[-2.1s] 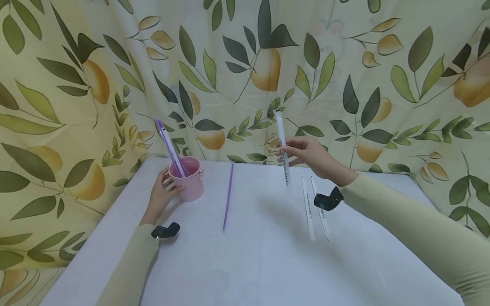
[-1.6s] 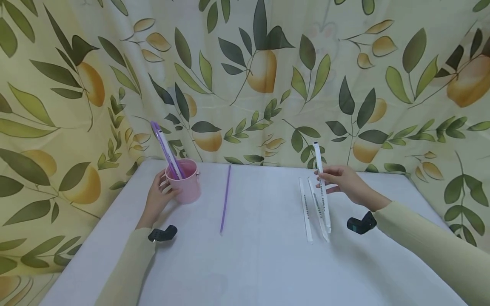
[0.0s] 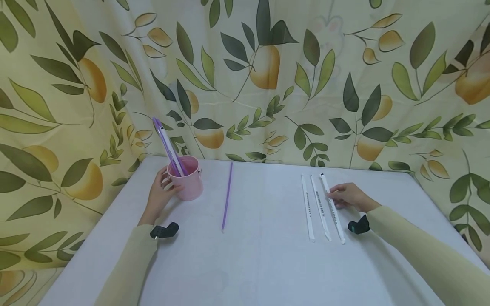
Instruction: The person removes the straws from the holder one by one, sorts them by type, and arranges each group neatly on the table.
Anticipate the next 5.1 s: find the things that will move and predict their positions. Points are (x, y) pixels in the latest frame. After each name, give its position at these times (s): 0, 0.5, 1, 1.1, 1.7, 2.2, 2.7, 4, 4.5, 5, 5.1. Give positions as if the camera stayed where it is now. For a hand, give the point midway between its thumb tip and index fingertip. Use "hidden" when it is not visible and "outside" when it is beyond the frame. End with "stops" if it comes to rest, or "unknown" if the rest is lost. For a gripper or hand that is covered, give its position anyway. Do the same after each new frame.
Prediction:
white paper-wrapped straw: (332, 208) (331, 207) (330, 207) (330, 207) (332, 207) (322, 205) stops
right hand: (336, 195) (335, 195) (334, 195) (334, 195) (338, 194) (335, 180) (315, 164) (226, 138) (193, 148) (182, 158) (181, 158)

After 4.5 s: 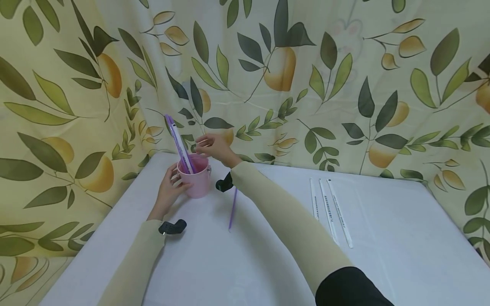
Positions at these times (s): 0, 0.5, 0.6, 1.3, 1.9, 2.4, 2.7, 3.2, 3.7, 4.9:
purple plastic straw: hidden (179, 146) (179, 147) (171, 148) (170, 153) (178, 146) (182, 139) (190, 121) (208, 108) (248, 168)
right hand: (204, 146) (192, 156) (191, 156) (188, 162) (184, 167) (187, 157) (190, 151) (197, 129) (213, 114) (254, 166)

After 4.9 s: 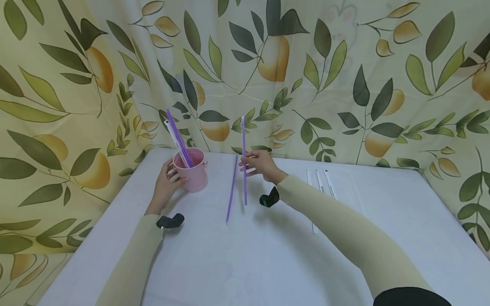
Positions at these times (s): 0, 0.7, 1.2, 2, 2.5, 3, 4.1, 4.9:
purple plastic straw: (244, 162) (245, 179) (244, 184) (242, 186) (242, 188) (243, 170) stops
right hand: (250, 159) (252, 174) (251, 179) (250, 181) (251, 180) (254, 174) (196, 148) (188, 152)

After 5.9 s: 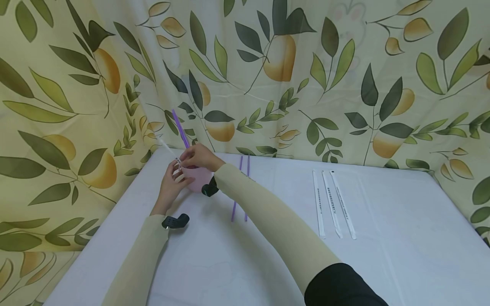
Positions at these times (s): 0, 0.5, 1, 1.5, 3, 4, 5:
white paper-wrapped straw: (174, 155) (179, 145) (185, 138) (194, 123) (274, 151) (355, 179) (360, 207)
right hand: (190, 163) (192, 153) (195, 142) (203, 123) (281, 149) (358, 169) (364, 198)

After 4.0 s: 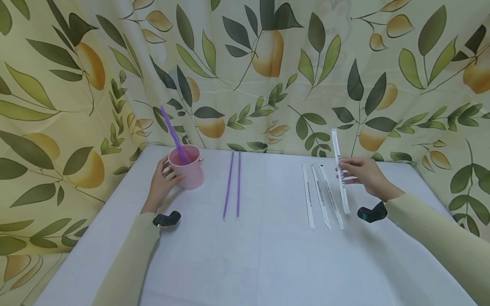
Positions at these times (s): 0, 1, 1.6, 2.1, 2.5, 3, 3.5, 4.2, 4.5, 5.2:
white paper-wrapped straw: (340, 172) (345, 198) (344, 198) (344, 198) (345, 198) (333, 195) stops
right hand: (345, 163) (351, 191) (349, 191) (349, 191) (352, 189) (352, 185) (341, 165) (303, 147) (280, 139) (236, 133)

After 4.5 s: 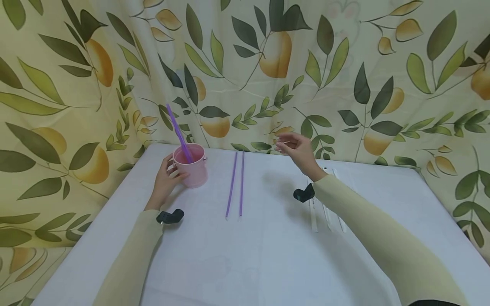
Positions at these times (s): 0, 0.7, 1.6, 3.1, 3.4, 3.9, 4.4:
purple plastic straw: hidden hidden (179, 137) (166, 139) (164, 144) (167, 136) (176, 129)
right hand: (285, 140) (242, 133) (201, 130) (183, 149) (181, 155) (183, 147) (188, 137)

